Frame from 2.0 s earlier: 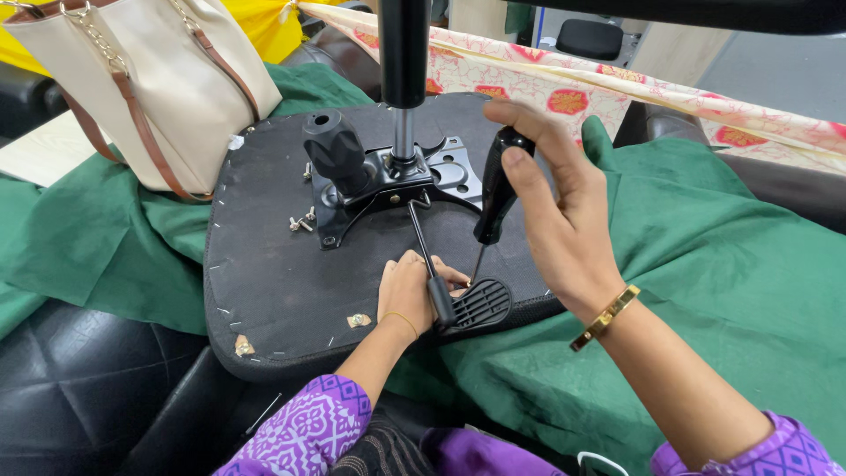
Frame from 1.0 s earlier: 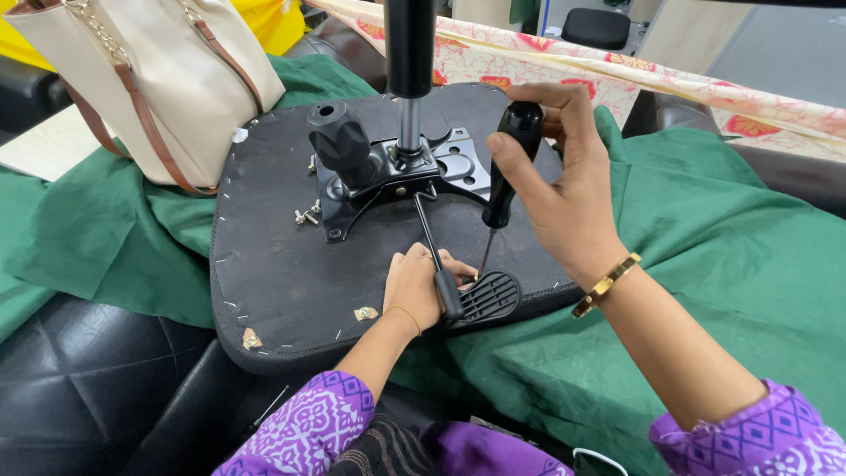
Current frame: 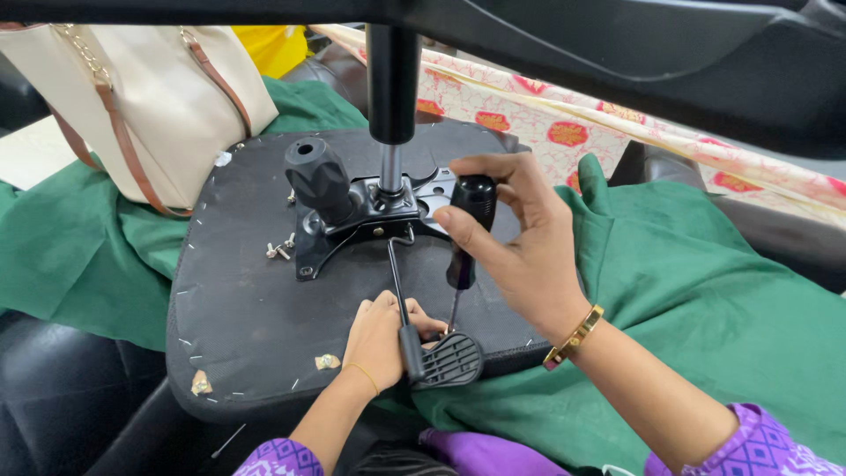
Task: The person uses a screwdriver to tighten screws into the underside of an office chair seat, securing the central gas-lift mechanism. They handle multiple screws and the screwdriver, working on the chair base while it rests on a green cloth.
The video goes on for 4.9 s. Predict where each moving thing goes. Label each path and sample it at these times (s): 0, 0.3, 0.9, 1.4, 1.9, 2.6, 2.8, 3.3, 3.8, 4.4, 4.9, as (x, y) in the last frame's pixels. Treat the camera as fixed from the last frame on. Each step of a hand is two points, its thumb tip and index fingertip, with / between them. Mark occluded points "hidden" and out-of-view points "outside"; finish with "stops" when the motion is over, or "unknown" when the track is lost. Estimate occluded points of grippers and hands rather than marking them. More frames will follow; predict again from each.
black-handled screwdriver: (464, 251) (473, 261) (471, 269) (474, 283) (448, 297) (475, 295) (467, 287) (471, 266) (474, 267) (478, 268) (475, 274)
left hand: (437, 348)/(442, 336) (432, 350)/(441, 337) (435, 341)/(444, 335) (415, 330)/(440, 331) (414, 333)/(442, 329) (417, 332)/(442, 332) (417, 327)/(444, 326) (422, 331)/(435, 329) (397, 338)/(412, 317) (481, 303)/(465, 271) (482, 311)/(466, 278)
right hand: (446, 214)/(466, 173) (503, 220)/(489, 189) (469, 226)/(485, 185) (491, 226)/(499, 220) (438, 240)/(464, 232) (519, 257)/(506, 253) (496, 247)/(490, 210) (490, 232)/(496, 219) unknown

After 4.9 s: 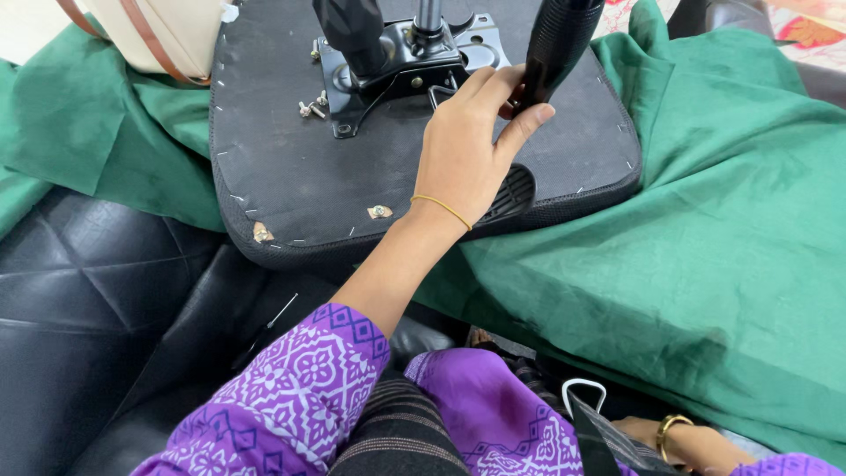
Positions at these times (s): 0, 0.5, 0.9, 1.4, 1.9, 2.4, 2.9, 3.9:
black-handled screwdriver: (545, 69) (553, 75) (559, 89) (574, 95) (602, 80) (547, 68) (516, 71) (532, 49)
left hand: (553, 110)/(531, 81) (560, 116)/(540, 81) (566, 124)/(546, 90) (571, 136)/(558, 95) (572, 125)/(571, 87) (558, 117)/(523, 46) (523, 109)/(501, 80) (537, 91)/(528, 47)
right hand: (612, 426)/(613, 430) (607, 421)/(608, 423) (598, 419)/(600, 420) (587, 417)/(588, 420) (636, 109)/(682, 43) (532, 32)/outside (551, 23)/outside outside

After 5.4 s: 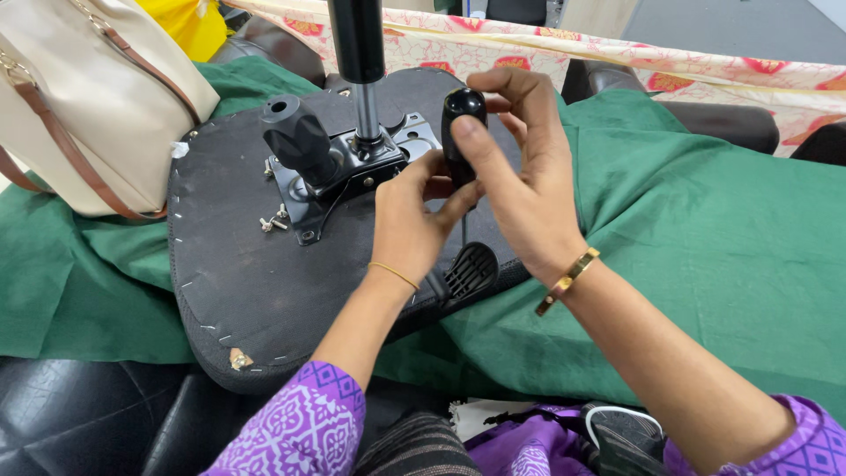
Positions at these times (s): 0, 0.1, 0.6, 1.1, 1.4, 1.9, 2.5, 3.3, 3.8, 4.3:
black-handled screwdriver: (460, 165) (465, 163) (483, 161) (484, 160) (481, 178) (486, 168) (491, 172) (480, 167) (483, 173) (486, 175)
left hand: (485, 190)/(461, 168) (483, 189)/(463, 165) (492, 194)/(479, 170) (496, 189)/(477, 164) (506, 204)/(477, 170) (493, 200)/(477, 164) (500, 201)/(477, 159) (494, 195)/(482, 164) (497, 196)/(478, 171) (500, 195)/(472, 151)
right hand: (460, 130)/(484, 84) (484, 125)/(479, 81) (504, 116)/(505, 89) (504, 128)/(494, 88) (477, 135)/(508, 91) (489, 130)/(485, 85) (479, 130)/(518, 86) (488, 115)/(501, 95) (479, 123)/(495, 85) (481, 130)/(513, 97)

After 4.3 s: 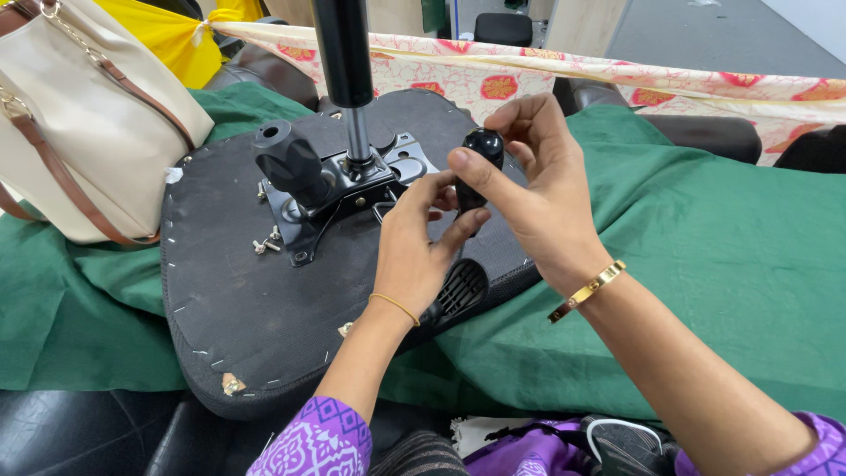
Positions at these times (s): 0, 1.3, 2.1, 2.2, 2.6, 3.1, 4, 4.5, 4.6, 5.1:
left hand: (487, 214)/(458, 172) (475, 211)/(465, 185) (474, 218)/(460, 197) (470, 214)/(462, 190) (472, 212)/(465, 188) (470, 218)/(460, 192) (477, 222)/(462, 174) (480, 221)/(465, 186) (479, 221)/(465, 195) (487, 214)/(469, 177)
right hand: (464, 154)/(493, 123) (497, 137)/(486, 114) (468, 155)/(477, 118) (487, 152)/(472, 121) (481, 149)/(496, 118) (471, 159)/(474, 126) (460, 162)/(484, 118) (462, 162)/(487, 119) (464, 161)/(488, 117) (469, 158)/(506, 117)

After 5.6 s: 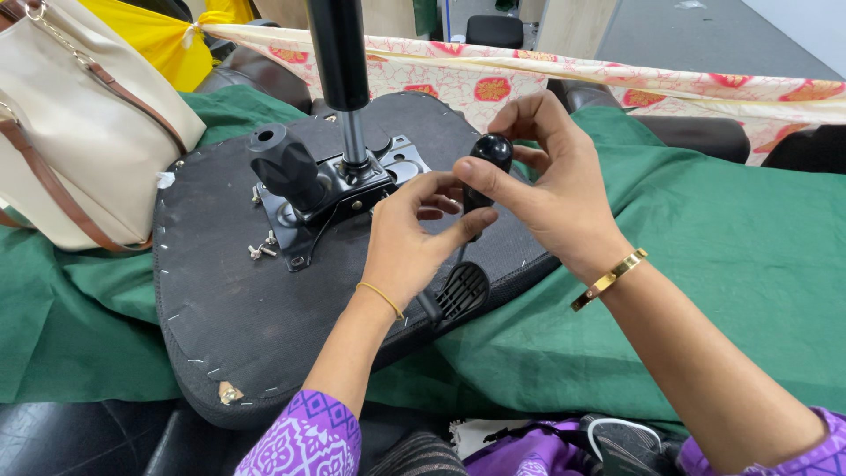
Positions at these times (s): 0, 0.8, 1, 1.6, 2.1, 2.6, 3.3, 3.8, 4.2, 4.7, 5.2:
left hand: (490, 219)/(471, 182) (475, 200)/(469, 153) (487, 216)/(464, 146) (491, 197)/(461, 150) (487, 197)/(460, 152) (489, 202)/(460, 167) (482, 205)/(459, 154) (481, 203)/(461, 160) (485, 202)/(467, 166) (489, 210)/(468, 167) (486, 203)/(463, 166)
right hand: (467, 167)/(491, 127) (487, 152)/(482, 119) (475, 155)/(504, 130) (470, 162)/(487, 135) (454, 166)/(483, 136) (458, 162)/(478, 141) (467, 175)/(473, 143) (485, 168)/(477, 139) (489, 177)/(475, 145) (498, 162)/(481, 140) (495, 170)/(479, 138)

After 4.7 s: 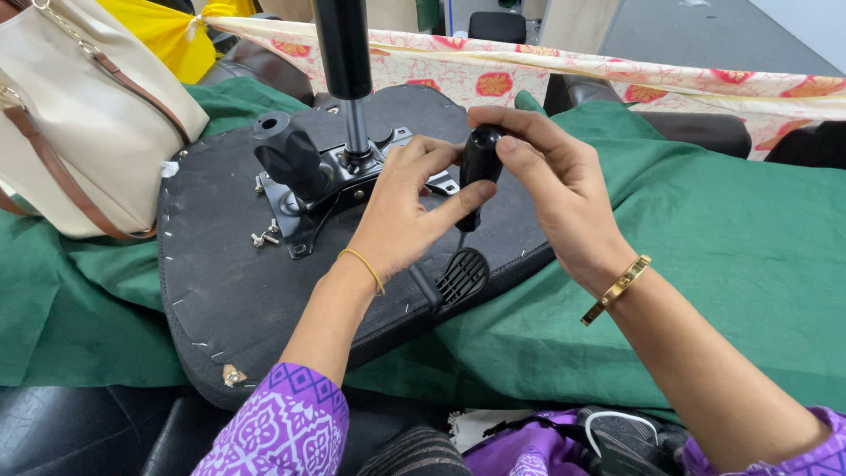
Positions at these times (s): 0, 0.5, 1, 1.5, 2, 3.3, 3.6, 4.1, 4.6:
left hand: (490, 196)/(471, 155) (488, 189)/(465, 154) (488, 190)/(477, 150) (487, 193)/(474, 155) (485, 195)/(467, 157) (495, 203)/(473, 156) (502, 205)/(477, 168) (511, 205)/(481, 183) (501, 207)/(493, 208)
right hand: (499, 147)/(483, 126) (497, 156)/(482, 125) (496, 155)/(487, 125) (486, 154)/(495, 118) (485, 163)/(492, 118) (484, 156)/(488, 121) (492, 157)/(490, 121) (480, 157)/(492, 121) (481, 159)/(488, 124)

